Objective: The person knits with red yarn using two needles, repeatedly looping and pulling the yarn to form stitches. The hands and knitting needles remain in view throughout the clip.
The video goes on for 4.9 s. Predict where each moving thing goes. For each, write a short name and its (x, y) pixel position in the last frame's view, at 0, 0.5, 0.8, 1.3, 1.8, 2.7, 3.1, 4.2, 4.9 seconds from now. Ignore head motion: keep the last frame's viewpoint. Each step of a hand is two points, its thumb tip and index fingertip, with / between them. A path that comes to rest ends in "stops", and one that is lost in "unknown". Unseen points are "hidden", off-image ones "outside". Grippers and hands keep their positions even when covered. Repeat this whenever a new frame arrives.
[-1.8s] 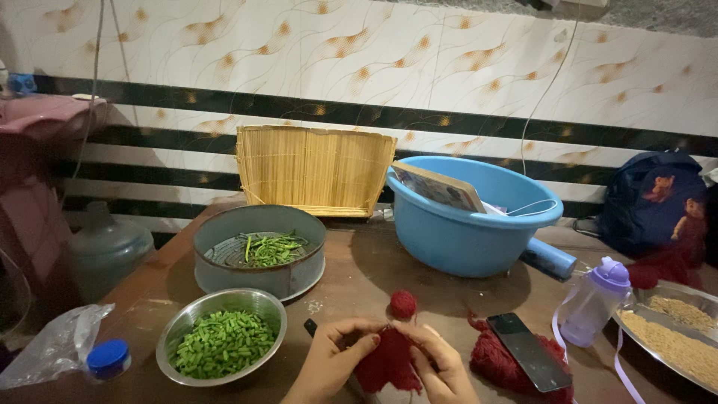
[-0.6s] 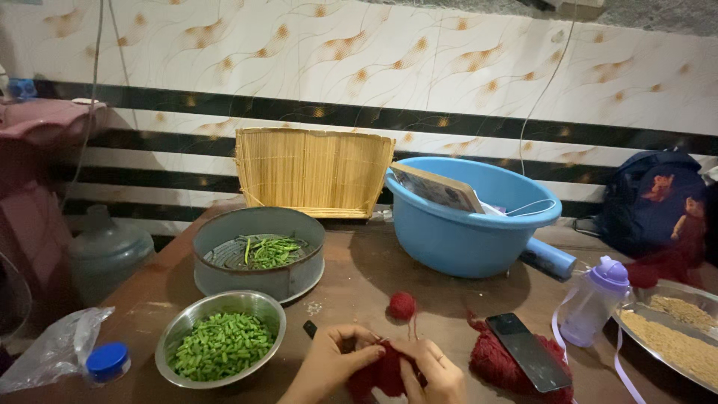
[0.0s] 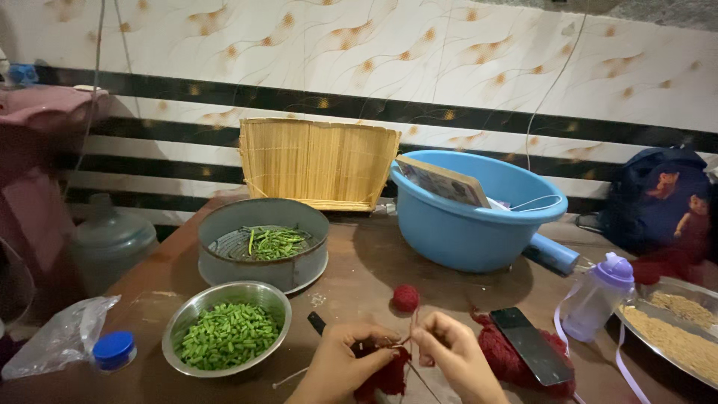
red knitted piece: (386, 374) (382, 380) (385, 364) (390, 356) (383, 365) (396, 361) (394, 358) (384, 368) (388, 362)
thin metal knitting needle: (305, 370) (297, 373) (363, 340) (367, 330) (381, 328) (384, 328) (381, 326) hidden hidden
left hand: (393, 352)/(396, 342) (393, 350)/(367, 324) (381, 336)/(372, 316) (375, 334)/(374, 327) (377, 334)/(382, 332) (380, 340)/(391, 325) (382, 336)/(394, 322) (387, 351)/(388, 348) (378, 337)/(384, 334)
right hand: (416, 331)/(419, 340) (382, 346)/(391, 349) (403, 333)/(406, 342) (415, 339)/(421, 345) (411, 352)/(411, 343) (421, 347)/(403, 323) (423, 350)/(403, 321) (415, 351)/(409, 337) (415, 357)/(402, 339)

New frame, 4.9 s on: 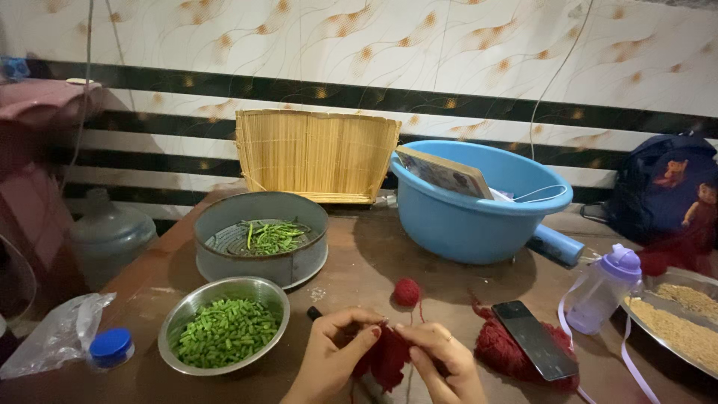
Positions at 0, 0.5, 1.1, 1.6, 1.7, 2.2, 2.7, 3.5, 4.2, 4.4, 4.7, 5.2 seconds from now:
red knitted piece: (386, 356) (387, 350) (386, 359) (397, 378) (397, 381) (385, 356) (389, 343) (395, 348) (388, 349) (388, 349) (390, 348) (385, 351)
thin metal knitting needle: hidden (291, 355) (366, 345) (297, 383) (296, 384) (364, 341) (286, 361) (383, 320) hidden hidden hidden hidden
thin metal knitting needle: hidden hidden (398, 388) (419, 388) (422, 392) (415, 372) hidden hidden hidden hidden (489, 381) (459, 377)
left hand: (376, 331)/(382, 327) (376, 335)/(379, 326) (387, 345)/(387, 345) (399, 364)/(381, 337) (397, 366)/(386, 335) (386, 342)/(375, 318) (370, 328)/(371, 315) (377, 332)/(389, 317) (374, 326)/(381, 323) (374, 325)/(381, 323) (377, 327)/(381, 325) (383, 336)/(386, 331)
right hand: (414, 350)/(400, 333) (409, 351)/(399, 336) (405, 353)/(403, 334) (393, 331)/(391, 322) (382, 337)/(381, 328) (403, 341)/(398, 338) (409, 334)/(409, 335) (420, 337)/(404, 317) (414, 340)/(397, 325) (412, 341)/(395, 326) (415, 345)/(395, 327) (406, 343)/(400, 327)

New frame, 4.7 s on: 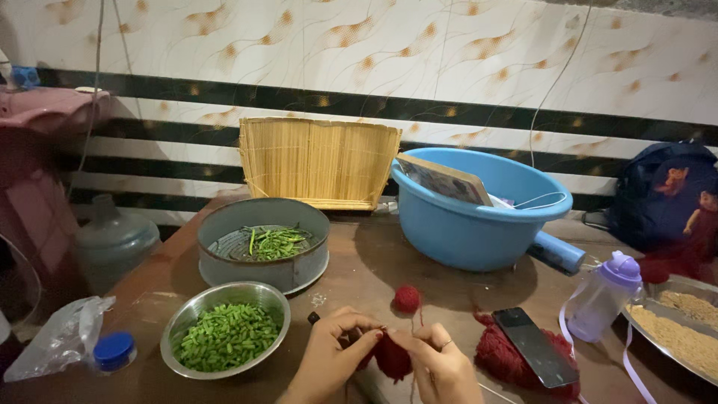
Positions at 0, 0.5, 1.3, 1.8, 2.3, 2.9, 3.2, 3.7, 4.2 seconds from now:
red knitted piece: (389, 356) (384, 359) (384, 365) (385, 343) (377, 364) (389, 353) stops
thin metal knitting needle: hidden hidden (365, 347) (286, 374) (331, 350) (375, 326) (374, 324) hidden hidden
thin metal knitting needle: (489, 391) (459, 386) (411, 378) hidden hidden hidden hidden hidden hidden
left hand: (377, 335)/(380, 333) (383, 344)/(386, 339) (384, 354)/(364, 325) (370, 330)/(368, 316) (370, 336)/(376, 336) (372, 336)/(383, 326) (373, 334)/(382, 325) (368, 330)/(376, 323) (373, 336)/(379, 334)
right hand: (415, 353)/(395, 335) (406, 352)/(400, 335) (404, 332)/(398, 316) (409, 336)/(410, 339) (405, 351)/(405, 344) (413, 345)/(394, 322) (416, 344)/(397, 321) (410, 346)/(394, 328) (406, 347)/(400, 333)

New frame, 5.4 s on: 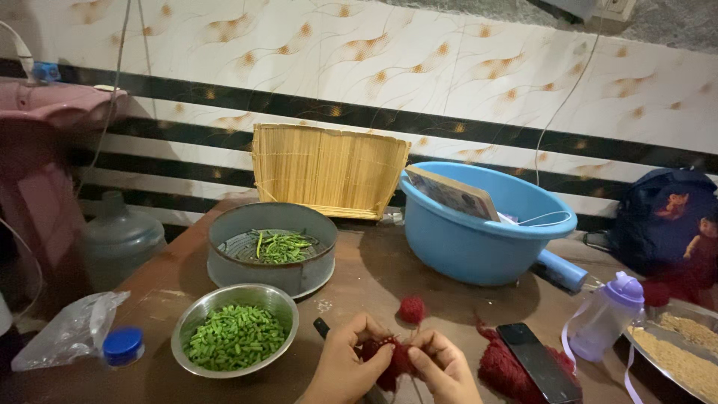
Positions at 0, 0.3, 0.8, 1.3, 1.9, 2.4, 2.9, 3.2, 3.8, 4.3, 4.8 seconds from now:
red knitted piece: (390, 362) (395, 377) (393, 375) (391, 362) (395, 375) (401, 370) (404, 361) (400, 361) (403, 362) (401, 368) (405, 367)
thin metal knitting needle: (372, 346) (301, 389) (303, 386) (305, 384) (394, 338) (392, 335) (390, 332) (381, 333) (290, 395) (288, 396) (387, 346)
thin metal knitting needle: (415, 387) (423, 387) (426, 382) (418, 358) (409, 332) hidden hidden hidden hidden outside outside
left hand: (389, 348)/(382, 342) (392, 360)/(386, 353) (388, 352)/(379, 345) (386, 335)/(379, 318) (391, 347)/(395, 343) (390, 346)/(398, 337) (388, 339)/(392, 335) (386, 337)/(390, 333) (387, 341)/(391, 334) (387, 344)/(390, 339) (394, 352)/(393, 353)
right hand: (415, 350)/(413, 352) (411, 334)/(407, 335) (389, 342)/(389, 331) (408, 346)/(407, 351) (419, 350)/(418, 350) (424, 356)/(408, 337) (429, 349)/(414, 328) (420, 353)/(408, 337) (424, 354)/(412, 337) (420, 357)/(408, 343) (413, 353)/(416, 342)

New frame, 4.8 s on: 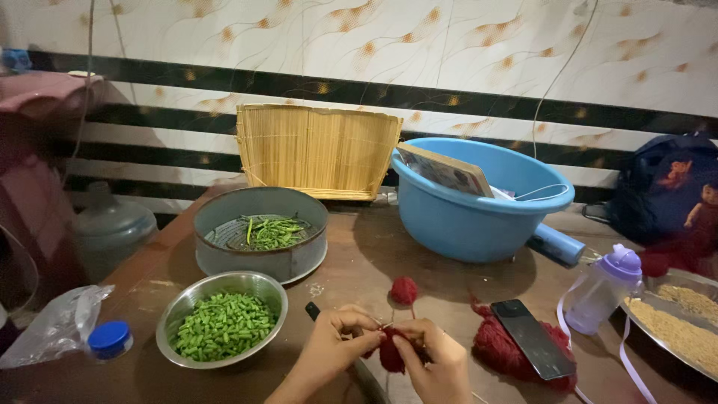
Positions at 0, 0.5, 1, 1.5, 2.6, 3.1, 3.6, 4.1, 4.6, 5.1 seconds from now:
red knitted piece: (390, 350) (374, 348) (368, 353) (368, 352) (378, 353) (386, 344) (388, 341) (387, 338) (383, 348) (384, 354)
thin metal knitting needle: (372, 330) (359, 323) (284, 364) (276, 372) hidden hidden (373, 313) (366, 313) (362, 319) (272, 370)
thin metal knitting needle: (476, 395) (388, 318) (399, 370) (399, 370) hidden hidden hidden hidden hidden (489, 393)
left hand: (379, 336)/(379, 337) (370, 328)/(361, 325) (373, 338)/(370, 335) (371, 336)/(364, 331) (368, 324)/(368, 326) (369, 328)/(378, 314) (368, 326)/(376, 318) (364, 321)/(368, 316) (365, 326)/(371, 318) (366, 330)/(371, 323)
right hand: (398, 336)/(401, 325) (400, 341)/(395, 327) (400, 313)/(402, 327) (365, 320)/(376, 323) (401, 337)/(398, 328) (407, 337)/(386, 309) (410, 333)/(393, 308) (410, 332)/(394, 311) (403, 341)/(390, 322) (405, 343)/(390, 329)

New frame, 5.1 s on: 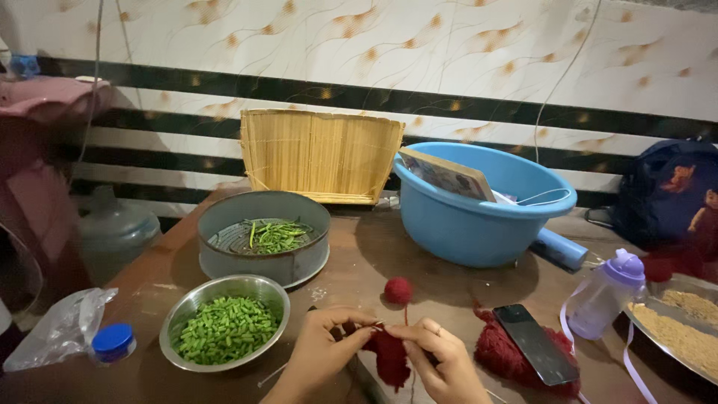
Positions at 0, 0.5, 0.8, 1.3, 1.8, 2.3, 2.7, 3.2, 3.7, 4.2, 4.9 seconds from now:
red knitted piece: (388, 356) (389, 355) (391, 354) (387, 341) (378, 345) (374, 363) (374, 380) (373, 333) (384, 338) (388, 347) (394, 350)
thin metal knitting needle: (278, 371) (281, 355) (316, 346) (372, 331) (363, 332) (278, 386) (318, 353) (363, 315) (367, 317) (373, 319) hidden
thin metal knitting needle: (494, 395) (499, 385) (476, 400) (393, 328) (418, 379) (402, 380) (411, 392) (399, 324) (500, 378) (397, 322) hidden
left hand: (371, 332)/(376, 325) (370, 334)/(374, 325) (376, 335)/(377, 326) (379, 336)/(372, 330) (378, 335)/(367, 331) (384, 350)/(370, 344) (379, 356)/(378, 337) (370, 323)/(360, 304) (367, 323)/(371, 319) (371, 324)/(375, 316) (376, 331)/(385, 322)
right hand: (409, 345)/(395, 331) (412, 350)/(393, 331) (404, 341)/(397, 326) (398, 349)/(396, 331) (405, 342)/(399, 334) (419, 305)/(418, 312) (345, 350)/(351, 345) (403, 330)/(403, 339) (417, 334)/(424, 335) (409, 344)/(396, 310) (419, 353)/(394, 318)

